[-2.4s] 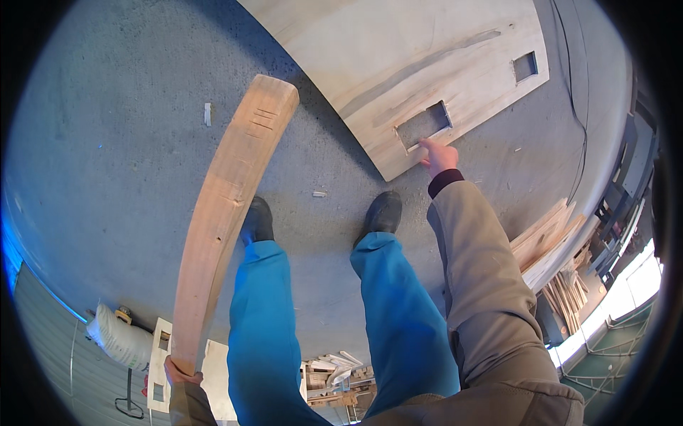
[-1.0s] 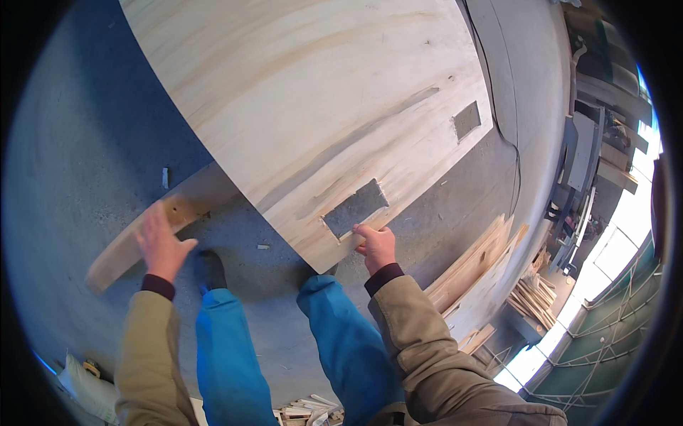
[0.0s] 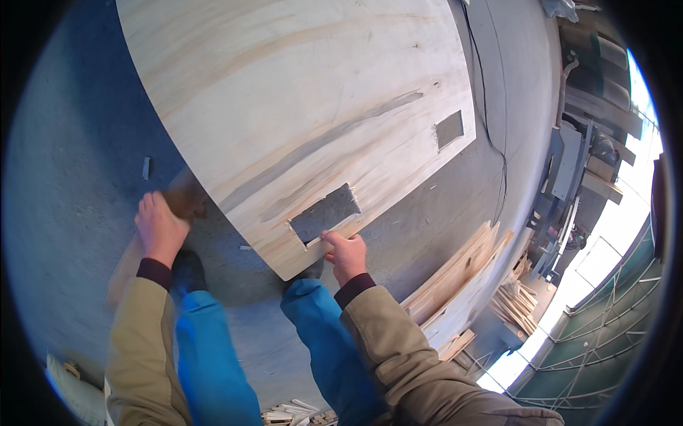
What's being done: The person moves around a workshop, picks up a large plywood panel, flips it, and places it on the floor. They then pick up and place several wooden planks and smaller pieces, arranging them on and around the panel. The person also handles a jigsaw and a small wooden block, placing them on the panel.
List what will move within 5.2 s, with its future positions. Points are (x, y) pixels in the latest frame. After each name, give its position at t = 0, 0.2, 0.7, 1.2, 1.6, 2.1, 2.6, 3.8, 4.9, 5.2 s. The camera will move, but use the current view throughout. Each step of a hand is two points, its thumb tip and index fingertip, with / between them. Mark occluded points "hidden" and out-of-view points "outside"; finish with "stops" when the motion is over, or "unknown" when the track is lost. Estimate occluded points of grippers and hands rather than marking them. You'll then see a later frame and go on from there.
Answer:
long wooden beam: (184, 194) (183, 182) (169, 176) (172, 181) (235, 277) stops
streaked plywood panel with cutouts: (299, 96) (302, 94) (302, 96) (305, 102) outside stops
left hand: (175, 215)/(162, 198) (178, 196)/(159, 168) (125, 239)/(114, 211) (129, 252)/(110, 215) (138, 355)/(105, 324) outside/(170, 421) outside/(132, 415) (394, 418)/(398, 400) (413, 402)/(417, 390) (404, 403)/(405, 394)
right hand: (326, 232)/(333, 231) (326, 231)/(334, 231) (327, 231)/(333, 231) (326, 234)/(332, 236) (331, 312)/(343, 297) (359, 375)/(363, 359) (369, 412)/(372, 400) outside/(315, 423) (345, 422)/(343, 420) (369, 420)/(365, 418)

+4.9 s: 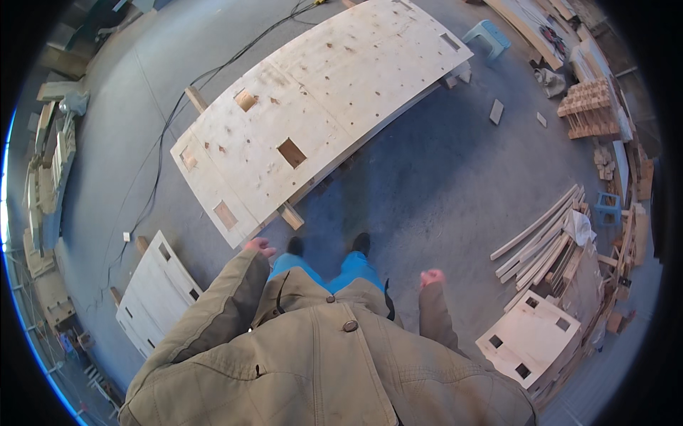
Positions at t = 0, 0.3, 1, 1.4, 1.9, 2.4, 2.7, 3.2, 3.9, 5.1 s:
knotty plywood panel with cutouts: (309, 101) (309, 101) (309, 101) (309, 101) (335, 133) (333, 139) (330, 135) (324, 114) (305, 82) (289, 92)
left hand: (273, 251)/(264, 240) (309, 240)/(299, 233) (317, 186)/(312, 197) (313, 176)/(316, 189) (307, 185)/(309, 184) (320, 218)/(321, 219) (313, 224)/(315, 228) (267, 166)/(271, 167) (212, 103)/(217, 108) (219, 93)/(229, 93)
right hand: (421, 273)/(426, 271) (450, 230)/(455, 229) (443, 151)/(446, 156) (413, 107)/(415, 117) (412, 99)/(409, 102) (432, 124)/(427, 128) (444, 123)/(442, 127) (416, 65)/(416, 66) (374, 0)/(374, 7) outside

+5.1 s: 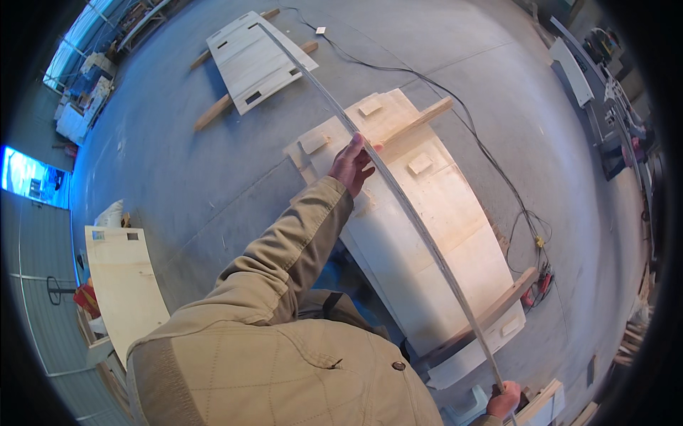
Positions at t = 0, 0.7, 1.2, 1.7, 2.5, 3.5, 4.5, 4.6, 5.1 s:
knotty plywood panel with cutouts: (411, 213) (348, 246) (227, 231) (193, 253) (148, 248) (121, 179) (115, 114) (115, 110) (126, 81)
left hand: (356, 133)/(371, 144) (273, 144)/(286, 159) (164, 163)/(179, 169) (141, 198)/(154, 199) (120, 200)/(129, 201) (102, 147)/(108, 148) (104, 99)/(107, 101) (105, 96)/(108, 98) (118, 69)/(121, 71)
right hand: (497, 390)/(502, 390) (468, 403)/(471, 405) (380, 416)/(386, 416) (321, 410)/(333, 413) (231, 382)/(235, 384) (140, 253)/(137, 249) (121, 136)/(119, 133) (121, 131)/(120, 127) (133, 105)/(132, 103)

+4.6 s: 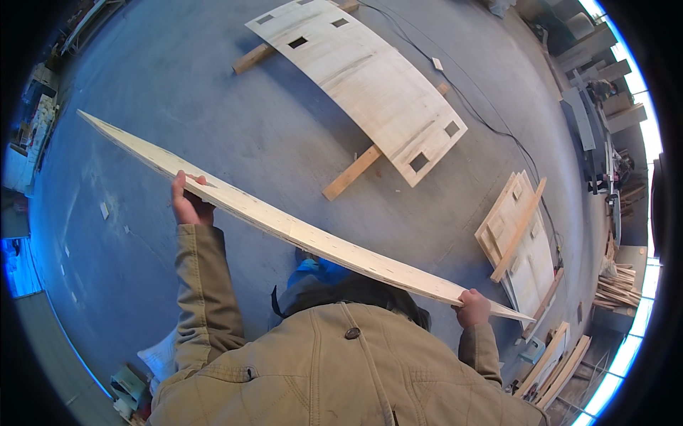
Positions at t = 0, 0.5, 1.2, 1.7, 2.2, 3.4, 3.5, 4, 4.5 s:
knotty plywood panel with cutouts: (315, 243) (278, 132) (280, 27) (316, 2) outside (340, 18) (338, 21) (328, 14) (340, 12)
left hand: (178, 174)/(188, 179) (176, 74)/(182, 79) outside/(222, 3) outside outside outside outside outside outside
right hand: (455, 304)/(462, 303) (417, 239)/(424, 237) (401, 122)/(406, 119) (408, 81)/(410, 79) (411, 53)/(411, 50) (412, 68)/(403, 81) (403, 69)/(397, 81) (400, 72)/(399, 81) (402, 81)/(401, 87)

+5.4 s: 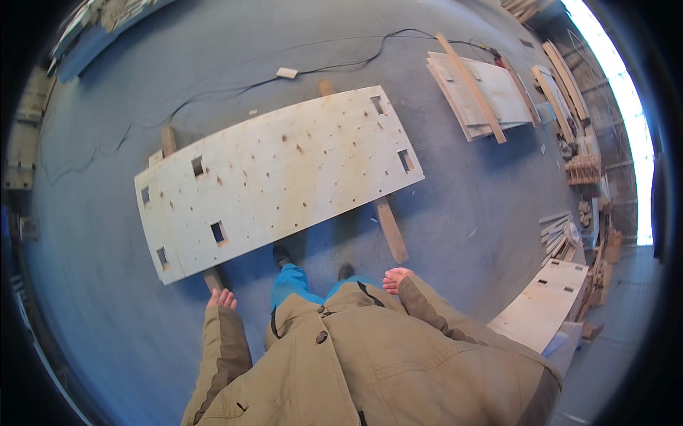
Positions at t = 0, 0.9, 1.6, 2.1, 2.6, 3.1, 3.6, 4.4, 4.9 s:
left hand: (211, 291)/(217, 291) (377, 226)/(376, 217) (601, 333)/(618, 312) unknown
right hand: (386, 272)/(389, 272) (408, 348)/(408, 350) (397, 359)/(394, 360) (429, 361)/(427, 363) (438, 373)/(434, 375) (489, 326)/(486, 330) (531, 239)/(529, 241) (528, 204)/(528, 207) (521, 139)/(521, 140)

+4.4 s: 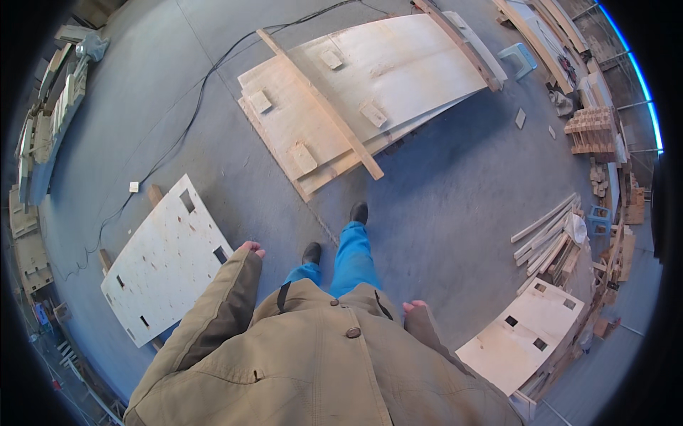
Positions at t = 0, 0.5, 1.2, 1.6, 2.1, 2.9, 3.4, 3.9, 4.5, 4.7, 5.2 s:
small plywood offcut block: (374, 114) (374, 114) (374, 114) (374, 114) (374, 117) (365, 96) (335, 58) (344, 71) (165, 115) (155, 176) (155, 176)
small plywood offcut block: (332, 60) (332, 60) (332, 60) (332, 60) (332, 60) (332, 60) (332, 57) (339, 70) (166, 113) (155, 176) (155, 176)
left hand: (262, 252)/(257, 247) (278, 242)/(271, 237) (295, 214)/(290, 209) (289, 215)/(282, 219) (302, 205)/(298, 206) (295, 194)/(291, 194) (287, 184)/(283, 184) (288, 183)/(284, 183) (284, 189)/(281, 191) stops
right hand: (403, 303)/(410, 301) (404, 175)/(415, 169) (409, 182)/(428, 171) (385, 143)/(398, 124) (380, 137)/(387, 117) (367, 105)/(375, 104) (334, 68)/(344, 54) (346, 77)/(352, 78) (220, 106)/(221, 97) (262, 114)/(268, 105) (282, 104)/(292, 89)

